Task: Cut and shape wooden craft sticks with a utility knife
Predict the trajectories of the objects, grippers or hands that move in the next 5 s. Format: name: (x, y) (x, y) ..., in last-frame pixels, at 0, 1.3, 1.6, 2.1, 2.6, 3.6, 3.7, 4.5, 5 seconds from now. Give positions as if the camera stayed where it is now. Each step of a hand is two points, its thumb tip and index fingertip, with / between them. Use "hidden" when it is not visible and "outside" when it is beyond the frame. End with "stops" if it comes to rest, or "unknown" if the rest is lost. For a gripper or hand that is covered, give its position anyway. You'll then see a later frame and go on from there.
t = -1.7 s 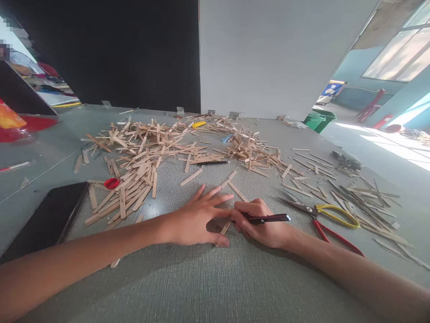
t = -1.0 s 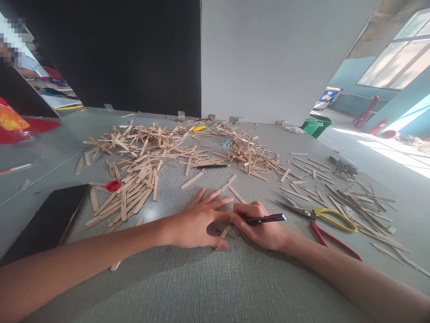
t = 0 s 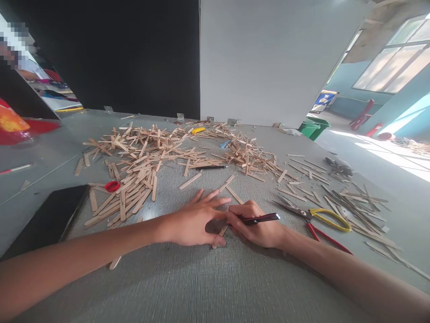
wooden craft stick with a slot: (222, 231) (209, 214) (205, 209) (211, 221) (219, 204) (220, 215) (220, 213) (208, 192) (210, 192)
slim dark red utility knife: (255, 219) (258, 219) (260, 219) (262, 218) (262, 219) (258, 206) (259, 202) (225, 202) (225, 196)
left hand: (225, 248)/(235, 228) (198, 212)/(199, 216) (196, 215)/(200, 218) (202, 219)/(203, 225) (225, 217)/(218, 223) (221, 228)/(217, 190) (221, 225)/(217, 189) (216, 195)/(215, 189) (216, 199)/(218, 185)
right hand: (226, 216)/(239, 231) (227, 209)/(239, 224) (228, 208)/(239, 222) (230, 206)/(241, 220) (230, 208)/(240, 220) (247, 190)/(235, 173) (262, 179)/(242, 172) (235, 210)/(221, 190) (239, 206)/(224, 190)

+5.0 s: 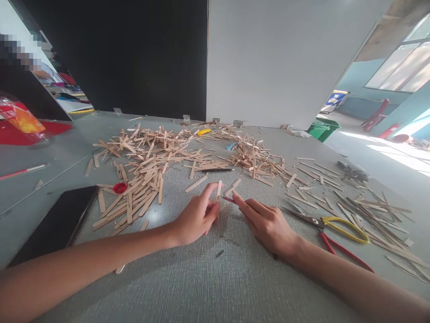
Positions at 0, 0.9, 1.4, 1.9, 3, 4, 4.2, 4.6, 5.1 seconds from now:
wooden craft stick with a slot: (218, 196) (218, 197) (218, 198) (219, 198) (223, 208) stops
slim dark red utility knife: (233, 202) (232, 202) (233, 202) (233, 203) (233, 212) stops
left hand: (224, 204)/(226, 190) (223, 205)/(227, 191) (223, 205)/(226, 191) (222, 206)/(225, 191) (225, 223)/(230, 202) (223, 223)/(227, 201) (223, 222)/(226, 201) (224, 223)/(227, 201) (221, 223)/(226, 202)
right hand: (247, 212)/(233, 195) (248, 213)/(234, 197) (247, 212)/(233, 197) (248, 211)/(233, 198) (250, 213)/(242, 219) stops

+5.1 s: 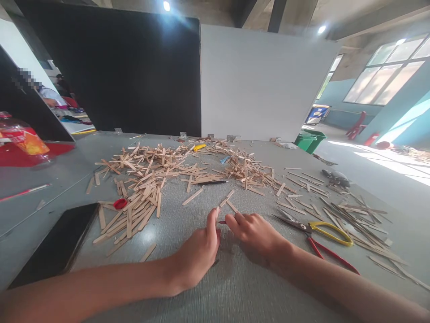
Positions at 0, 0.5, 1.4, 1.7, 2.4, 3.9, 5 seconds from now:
wooden craft stick with a slot: (217, 215) (219, 217) (220, 219) (224, 223) (219, 217) stops
right hand: (237, 223)/(233, 229) (243, 226)/(234, 229) (236, 228)/(233, 233) (235, 226)/(233, 231) (259, 240)/(242, 230) (245, 227)/(237, 228) (231, 223)/(232, 227)

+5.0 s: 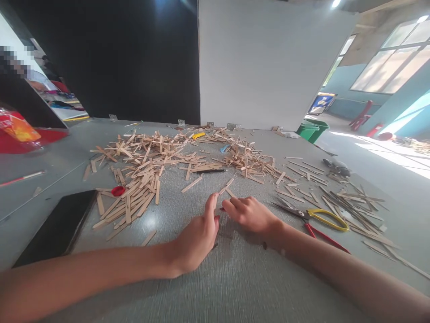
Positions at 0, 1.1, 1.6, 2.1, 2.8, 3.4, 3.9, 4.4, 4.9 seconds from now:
wooden craft stick with a slot: (216, 205) (216, 205) (214, 204) (217, 204) (216, 205) (218, 207) (218, 206) (225, 206) (230, 211)
slim dark red utility knife: (223, 209) (221, 213) (222, 211) (224, 212) (223, 214) (223, 216) (224, 215) (235, 212) (240, 213)
left hand: (214, 219)/(218, 198) (216, 218)/(217, 198) (216, 219)/(217, 196) (216, 222)/(218, 198) (216, 220)/(219, 198) (216, 221)/(218, 198) (218, 219)/(220, 198) (225, 216)/(225, 196) (226, 221)/(233, 215)
right hand: (229, 210)/(231, 214) (239, 212)/(233, 218) (237, 211)/(231, 217) (234, 214)/(230, 218) (237, 211)/(233, 217) (242, 213)/(235, 217) (245, 222)/(237, 226) (260, 227)/(253, 228) (247, 213)/(251, 228)

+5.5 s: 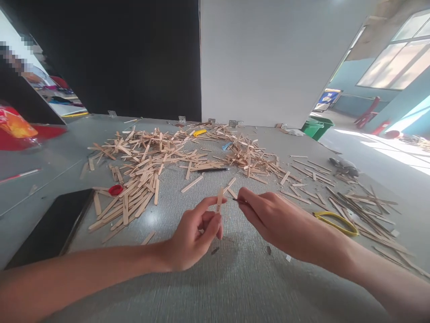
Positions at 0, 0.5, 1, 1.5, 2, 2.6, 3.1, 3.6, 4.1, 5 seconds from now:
wooden craft stick with a slot: (219, 205) (219, 213) (225, 224) (224, 226) (225, 223) (223, 219) stops
slim dark red utility knife: (241, 201) (244, 222) (244, 228) (248, 232) (248, 233) (248, 229) (241, 227) (241, 225) (262, 220) (258, 231)
left hand: (223, 214)/(229, 204) (224, 231)/(228, 201) (229, 245)/(238, 203) (226, 247)/(238, 206) (224, 245)/(242, 204) (231, 232)/(236, 207) (233, 233)/(234, 209) (232, 230)/(235, 212) (227, 236)/(230, 214) (224, 240)/(221, 218)
right hand: (242, 208)/(244, 216) (252, 233)/(233, 216) (262, 238)/(236, 218) (263, 262)/(240, 216) (261, 265)/(242, 213) (261, 244)/(242, 216) (252, 242)/(244, 214) (257, 250)/(242, 213) (262, 216)/(247, 236) (255, 219)/(245, 257)

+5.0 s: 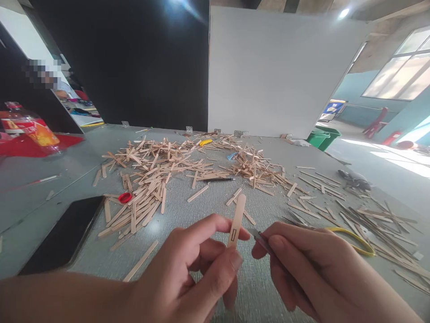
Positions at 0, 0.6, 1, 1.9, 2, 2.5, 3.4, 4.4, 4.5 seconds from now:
wooden craft stick with a slot: (234, 232) (224, 206) (218, 214) (219, 215) (221, 217) (223, 223) (220, 223) (206, 204) (207, 204)
slim dark red utility knife: (267, 246) (245, 219) (240, 214) (242, 215) stops
left hand: (235, 253)/(230, 230) (230, 209)/(232, 221) (222, 213)/(217, 233) (219, 216)/(216, 229) (219, 218)/(216, 232) (220, 224)/(216, 237) (219, 229)/(217, 238) (210, 207)/(212, 209) (210, 207)/(212, 209)
right hand: (264, 233)/(254, 273) (247, 214)/(250, 232) (245, 220)/(243, 226) (246, 218)/(244, 225) (246, 218)/(244, 224) (247, 216)/(245, 223) (244, 221)/(243, 227) stops

